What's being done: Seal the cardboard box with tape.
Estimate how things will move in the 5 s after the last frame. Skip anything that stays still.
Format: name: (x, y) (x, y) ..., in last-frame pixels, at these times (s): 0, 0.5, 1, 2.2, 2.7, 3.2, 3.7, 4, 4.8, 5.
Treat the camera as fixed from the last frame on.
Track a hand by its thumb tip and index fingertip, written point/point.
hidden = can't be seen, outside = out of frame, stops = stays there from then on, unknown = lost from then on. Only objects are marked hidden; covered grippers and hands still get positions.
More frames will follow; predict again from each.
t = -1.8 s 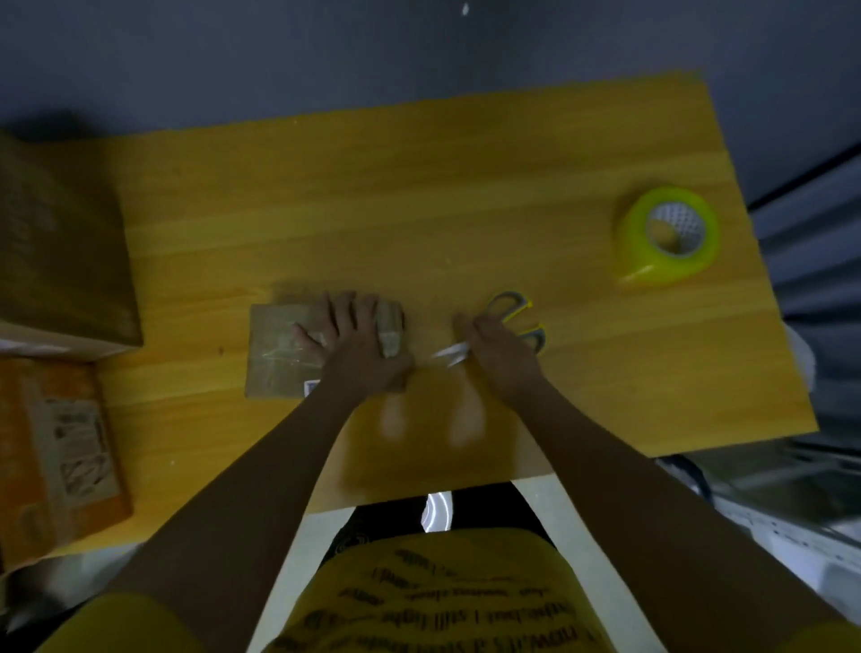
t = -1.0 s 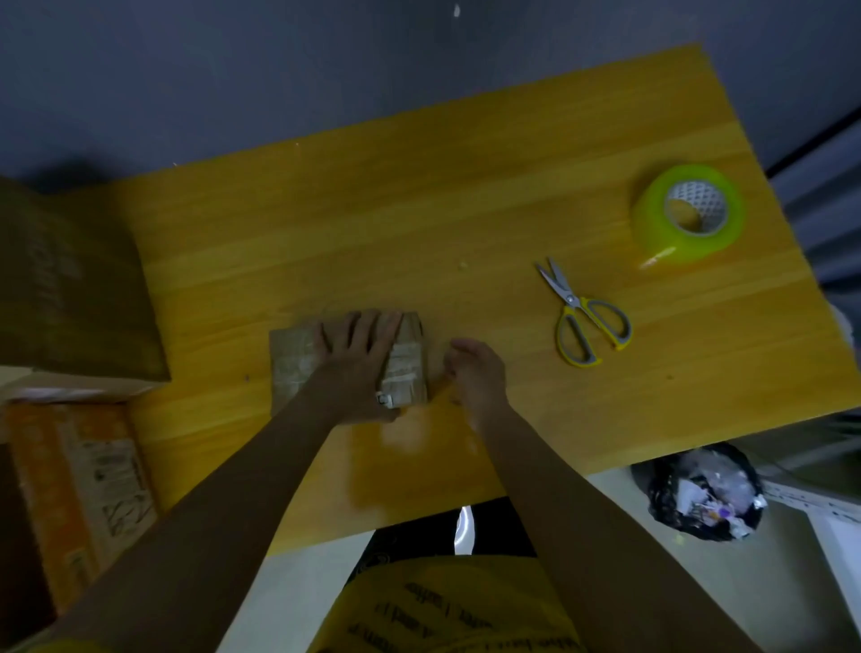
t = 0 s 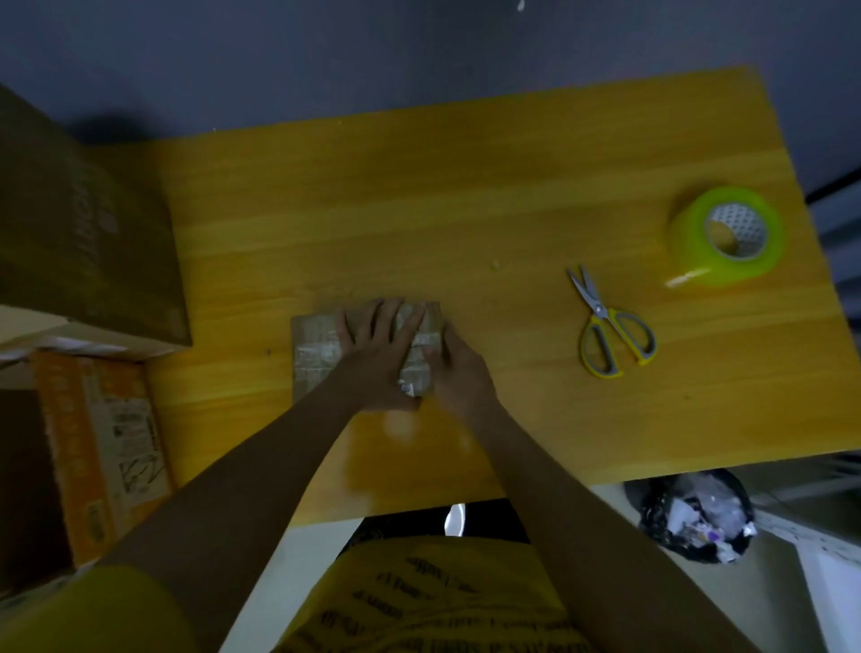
yellowish roll of clear tape: (728, 237) (728, 237) (728, 237) (761, 229) (783, 212) (798, 195) (794, 181) (789, 182) (787, 184) (800, 181)
left hand: (423, 399)/(418, 297) (376, 389)/(279, 339) (440, 324)/(424, 286) (741, 157)/(715, 165) (773, 184)/(751, 170) (778, 178)/(751, 164) (775, 162)/(731, 156) (760, 170)/(715, 160) (761, 177)/(717, 161) (806, 164)/(723, 152)
right hand: (424, 336)/(438, 311) (429, 332)/(417, 344) (556, 299)/(546, 300) (783, 271)/(763, 230) (778, 259)/(765, 213) (798, 245)/(782, 196) (791, 235)/(783, 183) (792, 237)/(782, 184) (796, 238)/(789, 184) (798, 239)/(792, 182)

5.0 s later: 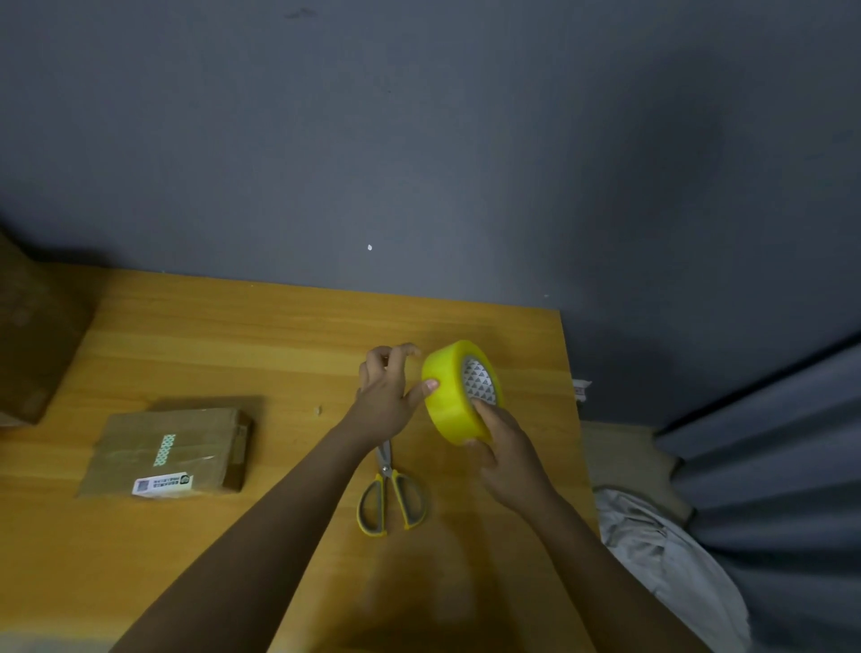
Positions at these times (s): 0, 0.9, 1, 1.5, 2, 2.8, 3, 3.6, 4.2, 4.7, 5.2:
yellowish roll of clear tape: (461, 392) (456, 392) (455, 393) (457, 397) (441, 410) (424, 417) (425, 417) (409, 439) (414, 428) (439, 449) (459, 466)
left hand: (439, 380)/(420, 361) (417, 374)/(414, 365) (406, 369)/(408, 367) (407, 376)/(401, 378) (402, 385)/(399, 389) (370, 397)/(373, 390) (366, 398)/(372, 392) (372, 410)/(376, 411) (362, 396)/(364, 401) (404, 403)/(394, 410) (389, 391)/(378, 401)
right hand: (465, 433)/(471, 392) (460, 434)/(466, 393) (460, 436)/(465, 396) (460, 439)/(465, 399) (445, 447)/(451, 407) (425, 448)/(417, 402) (423, 454)/(412, 403) (411, 448)/(415, 410) (392, 461)/(409, 419) (430, 465)/(443, 425) (433, 436)/(457, 425)

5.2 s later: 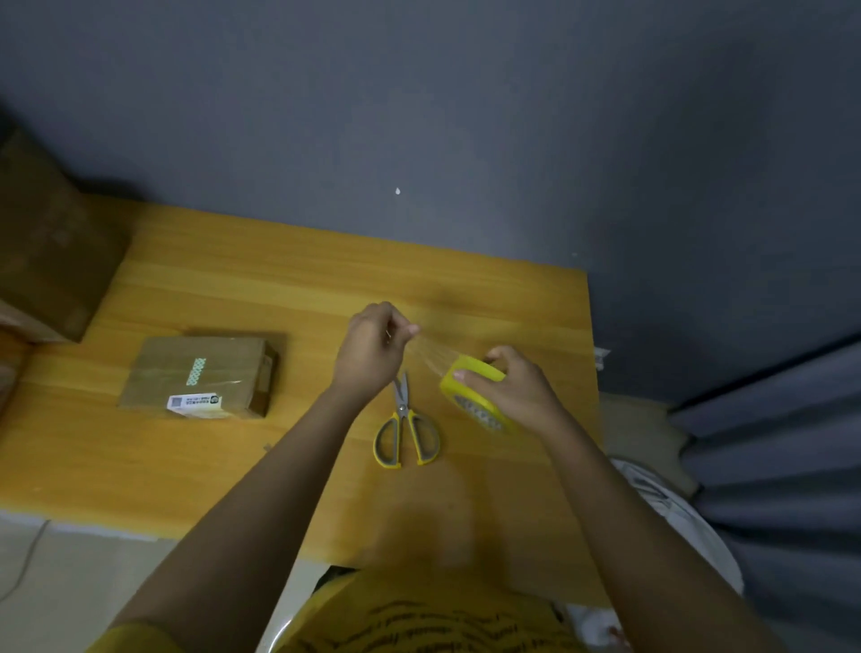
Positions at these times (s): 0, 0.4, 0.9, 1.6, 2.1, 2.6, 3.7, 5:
small cardboard box: (200, 376) (200, 376) (200, 376) (213, 387) (205, 395) (202, 392) (202, 392) (187, 386)
yellowish roll of clear tape: (479, 396) (477, 399) (334, 404) (208, 447) (260, 398) (261, 394) (278, 401) (287, 402)
left hand: (414, 325)/(402, 334) (387, 313)/(376, 323) (264, 316)/(252, 320) (200, 331)/(191, 340) (181, 319)/(172, 332) (178, 324)/(167, 331) (193, 334)/(177, 342) (191, 330)/(203, 316)
right hand: (455, 370)/(478, 366) (440, 365)/(470, 359) (309, 367)/(329, 353) (207, 384)/(245, 385) (240, 348)/(274, 354) (225, 343)/(283, 354) (248, 356)/(302, 378) (259, 361)/(296, 382)

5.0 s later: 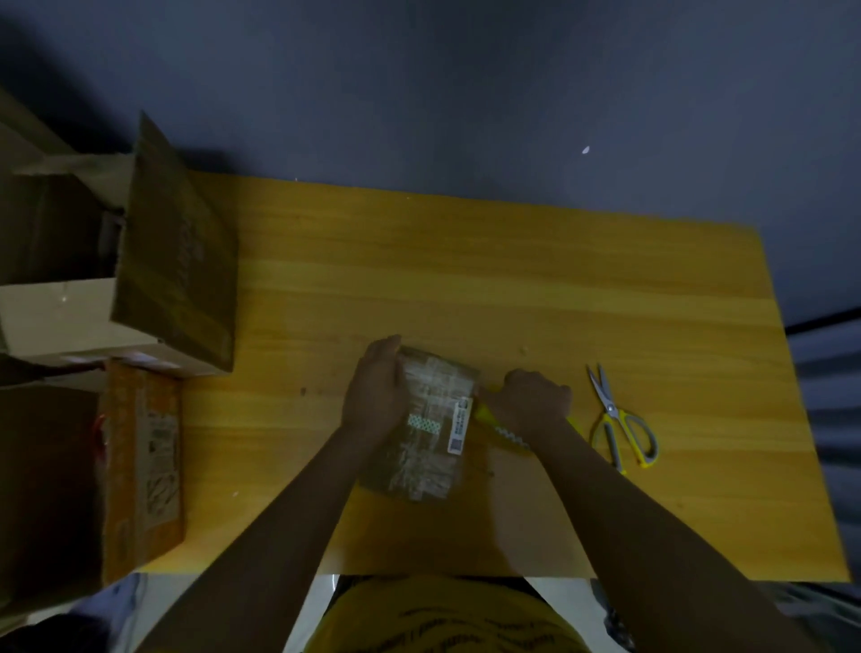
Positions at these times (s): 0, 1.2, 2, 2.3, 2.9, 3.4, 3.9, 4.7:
small cardboard box: (420, 424) (435, 432) (438, 411) (449, 370) (438, 375) (431, 429) (429, 431) (409, 431)
yellowish roll of clear tape: (518, 424) (567, 429) (582, 419) (588, 371) (535, 363) (513, 389) (486, 388) (523, 425)
left hand: (398, 355)/(392, 332) (462, 378)/(438, 339) (471, 391)/(417, 313) (475, 340)/(409, 249) (447, 339)/(448, 287) (422, 392)/(423, 365) (435, 398)/(394, 335) (399, 400)/(371, 363)
right hand: (476, 380)/(510, 396) (517, 400)/(564, 404) (569, 385)/(585, 376) (564, 322)/(592, 304) (501, 324)/(505, 298) (451, 371)/(483, 358) (461, 398)/(469, 356) (472, 396)/(524, 409)

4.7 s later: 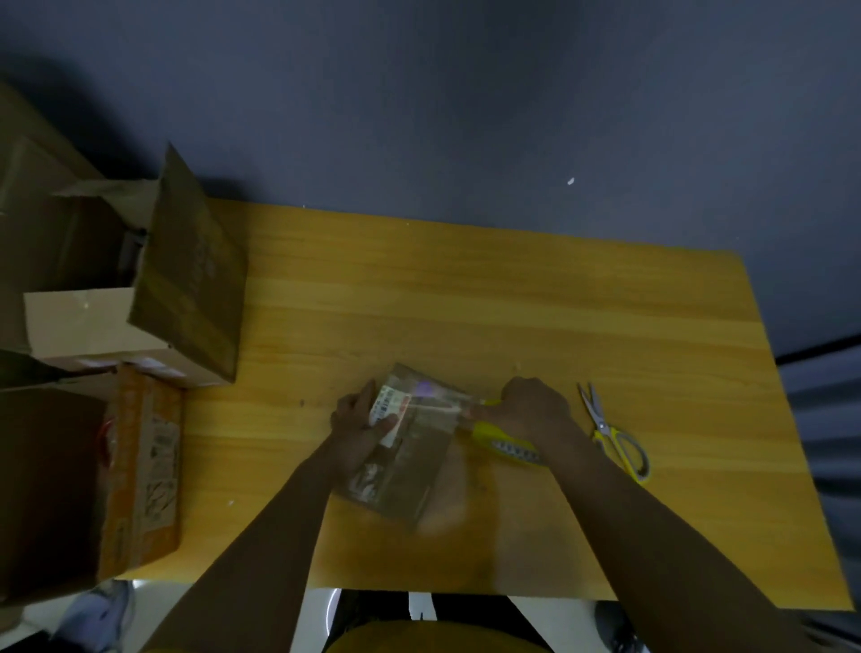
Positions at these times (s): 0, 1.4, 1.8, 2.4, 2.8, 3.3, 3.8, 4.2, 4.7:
small cardboard box: (402, 443) (405, 448) (400, 445) (409, 444) (399, 446) (399, 441) (398, 441) (381, 445) (379, 426)
yellowish roll of clear tape: (513, 436) (502, 459) (501, 459) (505, 457) (501, 460) (513, 451) (467, 395) (432, 387) (430, 386)
left hand: (394, 412)/(369, 377) (414, 434)/(413, 378) (434, 434)/(426, 388) (415, 396)/(404, 359) (463, 468)/(421, 387) (450, 445)/(412, 376) (415, 408)/(392, 368) (402, 401)/(376, 364) (413, 417)/(363, 362)
right hand: (463, 408)/(514, 421) (454, 426)/(498, 436) (455, 426)/(499, 425) (454, 426)/(492, 432) (456, 425)/(499, 445) (495, 431)/(529, 456) (427, 355)/(461, 337) (402, 368)/(402, 336) (391, 371)/(419, 329)

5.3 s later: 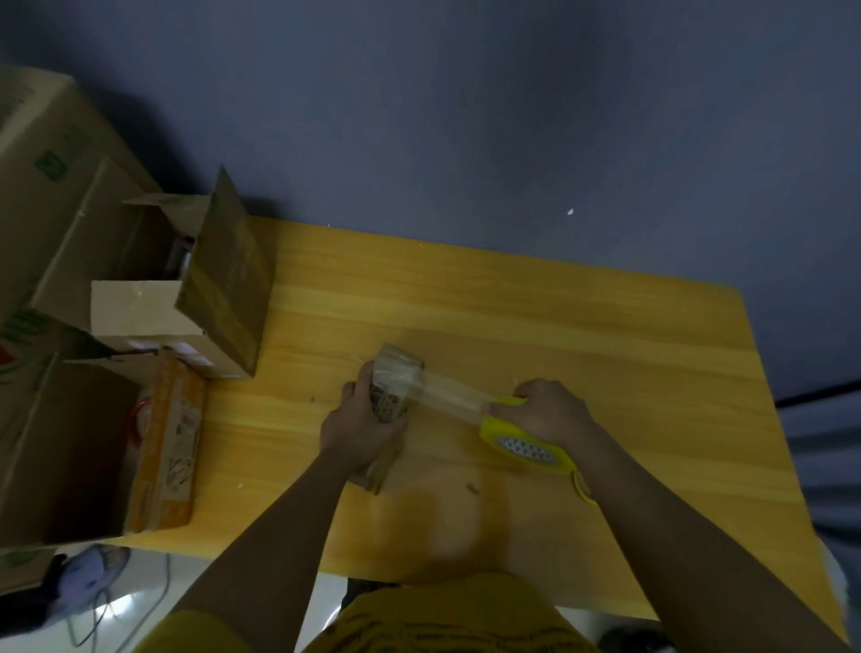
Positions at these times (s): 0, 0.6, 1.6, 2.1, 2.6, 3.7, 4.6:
small cardboard box: (383, 416) (388, 417) (415, 429) (408, 426) (418, 428) (418, 426) (427, 434)
yellowish roll of clear tape: (526, 436) (523, 426) (500, 439) (484, 432) (491, 425) (551, 462) (560, 462)
left hand: (405, 417)/(368, 359) (403, 407)/(375, 359) (405, 398)/(397, 382) (396, 403)/(391, 362) (404, 418)/(419, 367) (429, 401)/(420, 364) (474, 386)/(452, 378)
right hand: (480, 403)/(514, 390) (474, 389)/(511, 376) (457, 405)/(495, 422) (445, 403)/(482, 410) (473, 408)/(492, 416) (498, 421)/(543, 428) (514, 422)/(539, 433)

